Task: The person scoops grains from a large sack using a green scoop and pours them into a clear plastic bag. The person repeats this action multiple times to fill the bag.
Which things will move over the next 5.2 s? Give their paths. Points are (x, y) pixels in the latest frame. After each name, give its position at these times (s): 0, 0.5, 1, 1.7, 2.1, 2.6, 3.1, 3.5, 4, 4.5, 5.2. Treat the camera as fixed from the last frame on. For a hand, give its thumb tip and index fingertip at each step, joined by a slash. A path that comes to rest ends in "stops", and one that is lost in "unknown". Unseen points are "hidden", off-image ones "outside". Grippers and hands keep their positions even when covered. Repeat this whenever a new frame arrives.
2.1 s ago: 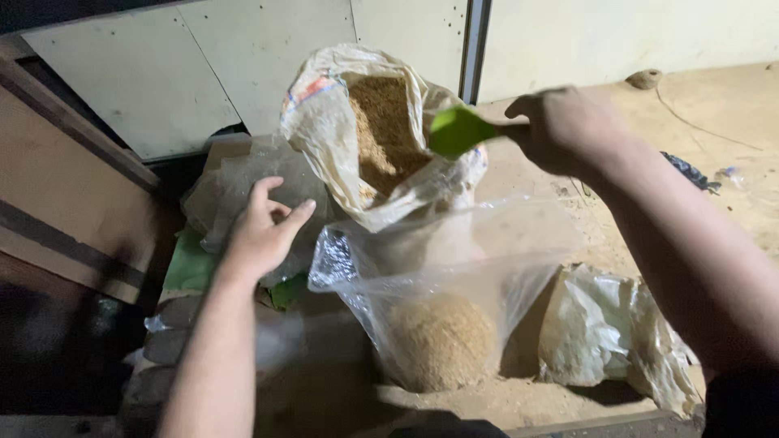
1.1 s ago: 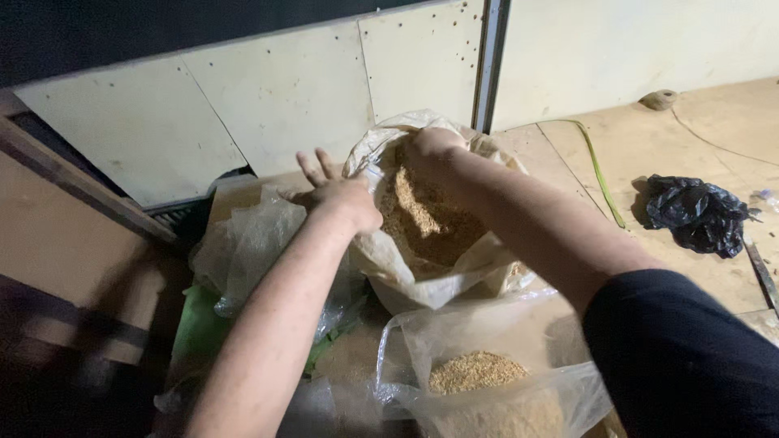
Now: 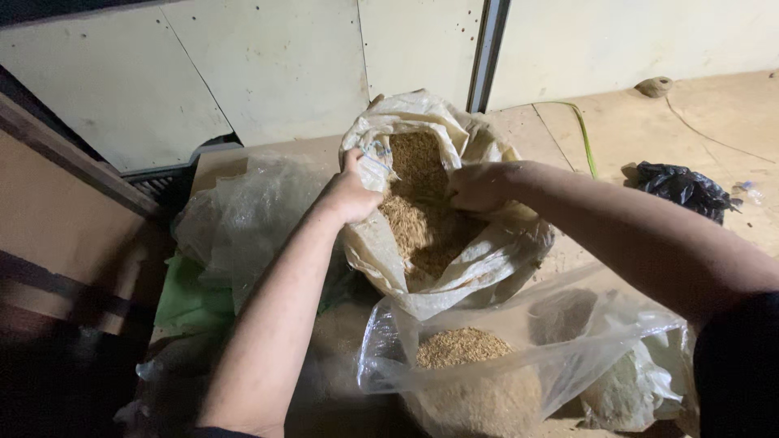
green plastic scoop: (428, 199) (428, 216) (423, 180) (431, 151) (462, 160) (550, 277) (632, 280) (656, 330) (611, 320) (533, 299) (425, 207)
white woven grain sack: (438, 204) (441, 204) (425, 183) stops
clear plastic bag with grain: (487, 359) (487, 359) (487, 359) (488, 355) (497, 347) (493, 346) (490, 342) (474, 350) stops
left hand: (374, 199)/(355, 149) (374, 195)/(357, 151) (372, 185)/(344, 146) (475, 365)/(458, 313) (473, 337)/(460, 290) (488, 340)/(477, 296) (492, 330)/(486, 323) (473, 387)/(475, 378) (434, 423)/(424, 437) (390, 419)/(362, 435) outside
right hand: (456, 203)/(458, 206) (447, 206)/(458, 210) (470, 183)/(455, 180) (487, 161)/(463, 156) (527, 172)/(502, 165) (613, 274)/(593, 271) (699, 325)/(684, 296) (686, 384)/(669, 358) (632, 388)/(616, 354) (599, 378)/(589, 336) (488, 222)/(447, 204)

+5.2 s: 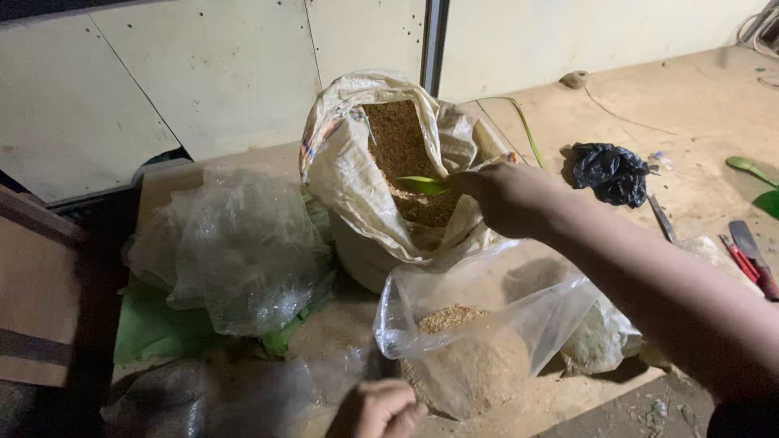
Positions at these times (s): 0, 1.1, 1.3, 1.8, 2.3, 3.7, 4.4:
green plastic scoop: (424, 185) (446, 140) (439, 145) (431, 153) hidden (436, 131) (540, 236)
clear plastic bag with grain: (472, 328) (472, 328) (472, 328) (472, 328) (472, 328) (481, 311) (478, 316)
left hand: (421, 401)/(402, 411) (391, 296)/(381, 303) (414, 233)/(393, 221) (404, 230)/(369, 189) (385, 224)/(373, 181) (489, 317)/(485, 325) (526, 327)/(521, 322)
right hand: (483, 189)/(442, 180) (467, 155)/(465, 152) (461, 149)/(463, 158) (466, 177)/(465, 172) (442, 180)/(432, 182) (498, 127)/(475, 129) (603, 226)/(568, 218)

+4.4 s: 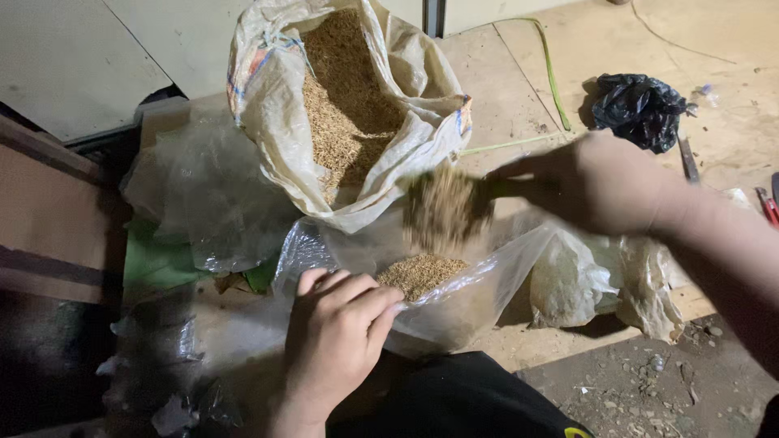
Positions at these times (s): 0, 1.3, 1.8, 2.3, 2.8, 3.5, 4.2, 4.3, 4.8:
green plastic scoop: (453, 204) (567, 125) (417, 128) (363, 153) hidden hidden (348, 76) (359, 72) (454, 152)
white woven grain sack: (347, 107) (347, 107) (347, 107) (353, 121) (354, 122) (358, 124) (347, 113) stops
left hand: (398, 305)/(396, 299) (338, 327)/(326, 317) (322, 196)/(253, 161) (301, 180)/(269, 123) (306, 193)/(280, 124) (301, 171)/(282, 127) (382, 284)/(359, 231) (408, 308)/(396, 266) (439, 303)/(436, 304)
right hand: (520, 198)/(492, 185) (610, 183)/(610, 142) (468, 123)/(444, 123) (397, 151)/(384, 153) (367, 141)/(362, 141) (356, 143)/(345, 127) (392, 90)/(383, 82) (405, 82)/(395, 76) (524, 143)/(498, 145)

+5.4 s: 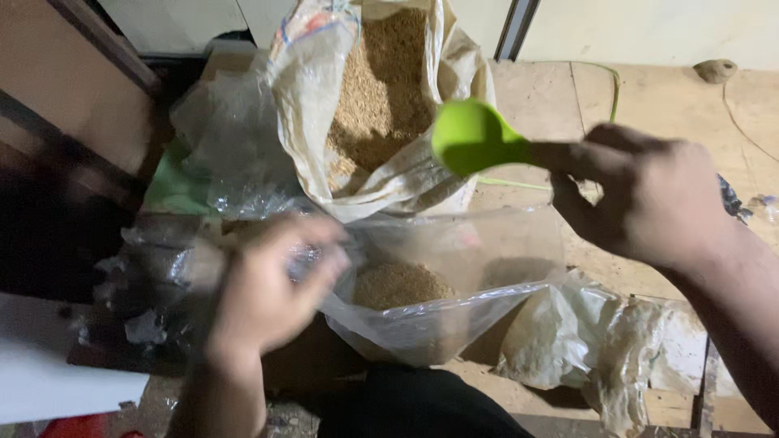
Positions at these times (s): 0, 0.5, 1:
green plastic scoop: (480, 139) (401, 158) hidden
white woven grain sack: (380, 107) (384, 106) (402, 117)
left hand: (341, 254)/(329, 232) (328, 132)/(285, 78) (326, 157)/(317, 96)
right hand: (562, 175)/(539, 155) (437, 156)/(425, 161) (417, 170)/(418, 158)

